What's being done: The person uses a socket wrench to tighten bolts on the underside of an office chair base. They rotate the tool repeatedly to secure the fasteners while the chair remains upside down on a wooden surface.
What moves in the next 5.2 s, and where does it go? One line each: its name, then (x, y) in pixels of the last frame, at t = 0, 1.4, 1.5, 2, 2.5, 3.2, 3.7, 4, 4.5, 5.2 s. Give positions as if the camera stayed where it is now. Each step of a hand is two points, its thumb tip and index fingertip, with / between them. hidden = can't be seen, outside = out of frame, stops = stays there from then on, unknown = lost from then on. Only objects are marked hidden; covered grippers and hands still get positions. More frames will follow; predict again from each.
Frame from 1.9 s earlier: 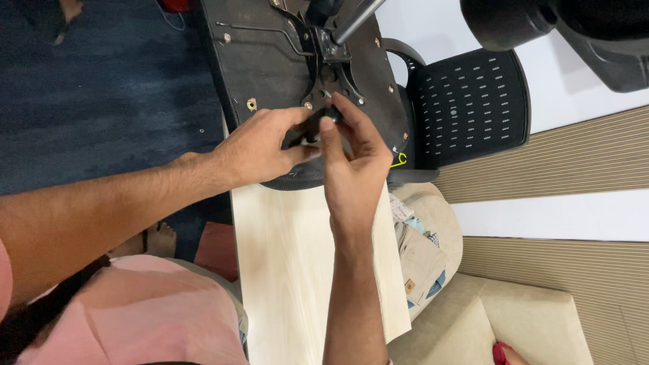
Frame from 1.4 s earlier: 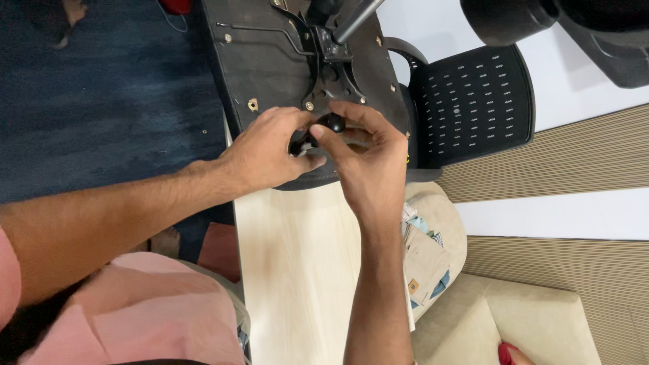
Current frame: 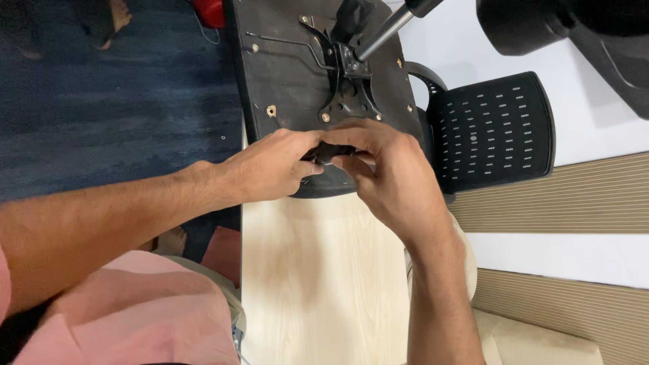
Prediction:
left hand: (323, 169)/(338, 148) (325, 172)/(332, 157) (331, 181)/(327, 159) (328, 170)/(327, 161) (333, 173)/(328, 158) (321, 171)/(327, 166) (325, 174)/(327, 161) (326, 175)/(324, 163) (325, 166)/(338, 147) (328, 165)/(326, 145)
right hand: (331, 159)/(324, 128) (345, 149)/(338, 132) (346, 147)/(354, 133) (337, 122)/(351, 145) (337, 155)/(339, 137) (336, 148)/(362, 181) (339, 149)/(364, 167) (344, 129)/(369, 170) (358, 155)/(352, 140) (313, 145)/(313, 117)

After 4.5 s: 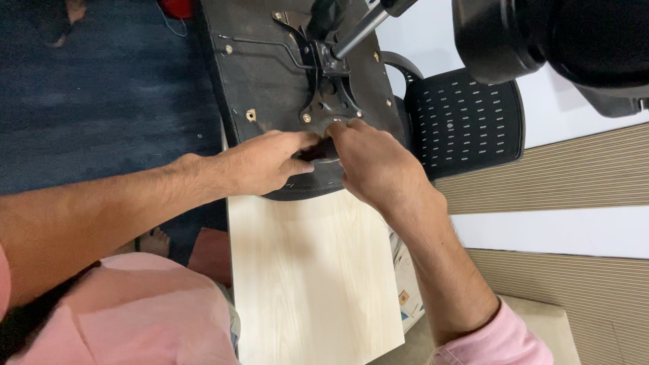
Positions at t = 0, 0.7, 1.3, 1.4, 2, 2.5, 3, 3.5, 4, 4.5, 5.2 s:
left hand: (316, 166)/(327, 146) (319, 164)/(315, 145) (317, 179)/(314, 145) (318, 177)/(319, 149) (308, 176)/(294, 152) (317, 170)/(327, 146) (309, 173)/(302, 155) (318, 177)/(309, 144) (316, 175)/(319, 150) (307, 171)/(300, 152) (313, 169)/(307, 146)
right hand: (347, 154)/(341, 139) (306, 146)/(304, 119) (327, 153)/(327, 144) (325, 149)/(305, 128) (319, 148)/(338, 138) (321, 150)/(299, 128) (308, 148)/(326, 118) (325, 155)/(335, 139) (326, 160)/(298, 131) (312, 146)/(322, 118) (334, 154)/(312, 132)

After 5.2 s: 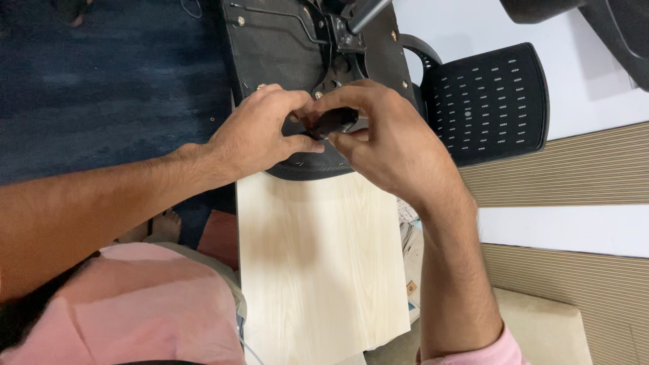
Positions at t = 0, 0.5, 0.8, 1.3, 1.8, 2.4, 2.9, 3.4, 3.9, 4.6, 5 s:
left hand: (320, 152)/(315, 127) (322, 139)/(333, 114) (322, 145)/(316, 118) (318, 138)/(319, 120) (323, 154)/(327, 125) (326, 147)/(328, 130) (325, 151)/(328, 128) (326, 157)/(321, 132) (326, 143)/(326, 128) (327, 146)/(324, 125) (326, 149)/(318, 131)
right hand: (343, 134)/(320, 109) (312, 116)/(312, 83) (324, 112)/(342, 100) (329, 118)/(343, 97) (332, 119)/(341, 98) (312, 129)/(317, 89) (339, 125)/(343, 100) (337, 124)/(353, 123) (330, 120)/(336, 84) (324, 126)/(338, 91) (329, 124)/(350, 99)

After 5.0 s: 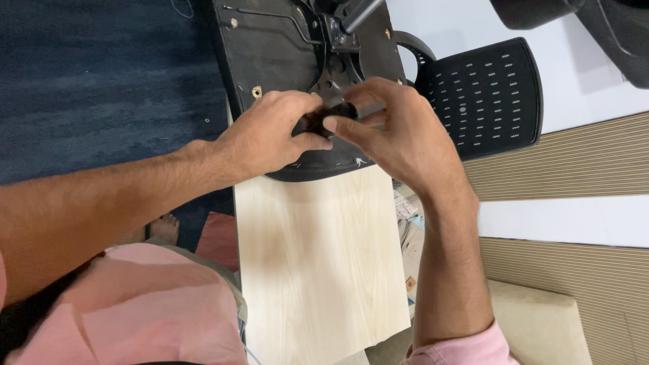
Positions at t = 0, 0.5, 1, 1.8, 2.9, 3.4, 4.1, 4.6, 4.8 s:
left hand: (325, 146)/(317, 128) (303, 156)/(293, 154) (280, 165)/(285, 156) (314, 152)/(311, 130) (319, 145)/(324, 121) (342, 158)/(333, 130) (326, 153)/(323, 138) (321, 144)/(327, 131) (318, 143)/(322, 126)
right hand: (328, 121)/(348, 95) (332, 95)/(355, 127) (338, 106)/(360, 128) (341, 98)/(362, 142) (341, 121)/(353, 101) (333, 115)/(358, 127) (325, 119)/(353, 130) (331, 108)/(354, 110) (326, 124)/(328, 90)

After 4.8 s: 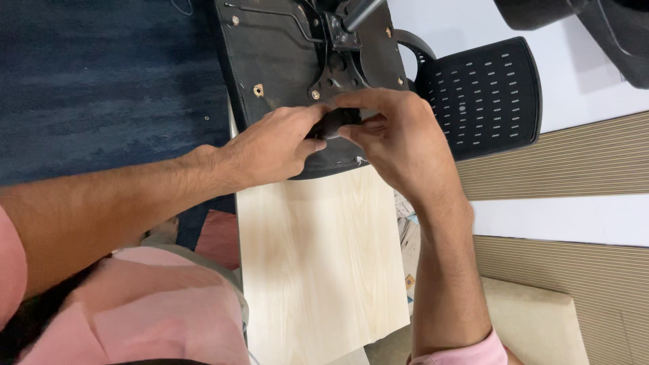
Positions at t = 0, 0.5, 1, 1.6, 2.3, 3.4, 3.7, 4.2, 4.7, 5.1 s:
black-handled screwdriver: (329, 125) (332, 131) (334, 131) (334, 137) (327, 131) (329, 132) (330, 132) (329, 131) stops
left hand: (321, 146)/(326, 129) (330, 151)/(331, 134) (329, 148)/(332, 137) (331, 156)/(336, 136) (331, 153)/(323, 140) (327, 154)/(322, 136) (328, 155)/(320, 135) (326, 154)/(320, 132) (325, 156)/(315, 133) (331, 156)/(309, 127)
right hand: (332, 127)/(334, 95) (344, 129)/(350, 106) (346, 140)/(357, 110) (344, 111)/(366, 150) (336, 121)/(355, 112) (323, 130)/(333, 119) (322, 127)/(330, 118) (323, 122)/(342, 102) (323, 127)/(336, 92) (327, 118)/(344, 103)

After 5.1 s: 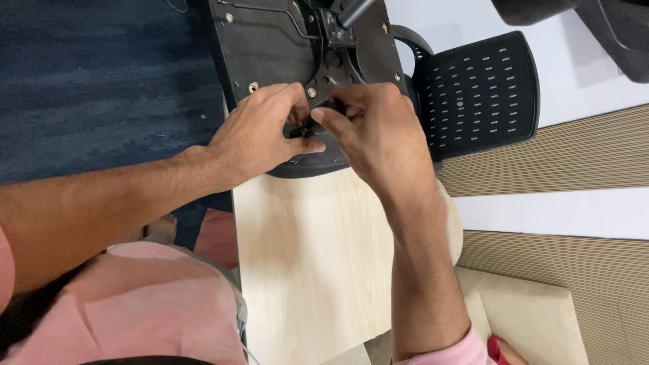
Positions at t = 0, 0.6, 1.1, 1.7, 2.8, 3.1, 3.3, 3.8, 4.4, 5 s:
black-handled screwdriver: (316, 120) (316, 121) (316, 123) (316, 134) (327, 133) (322, 129) (314, 131) (311, 140) (313, 134) (310, 132)
left hand: (322, 151)/(299, 122) (326, 148)/(319, 108) (321, 145)/(322, 119) (320, 154)/(315, 132) (318, 151)/(317, 144) (316, 149)/(316, 142) (295, 164)/(286, 149) (282, 176)/(286, 153) (291, 150)/(285, 151) (291, 150)/(279, 162)
right hand: (315, 111)/(332, 96) (327, 112)/(335, 92) (327, 115)/(339, 100) (320, 122)/(346, 131) (346, 87)/(342, 117) (330, 134)/(332, 111) (327, 127)/(333, 115) (328, 105)/(348, 154) (305, 144)/(318, 109) (318, 104)/(334, 132)

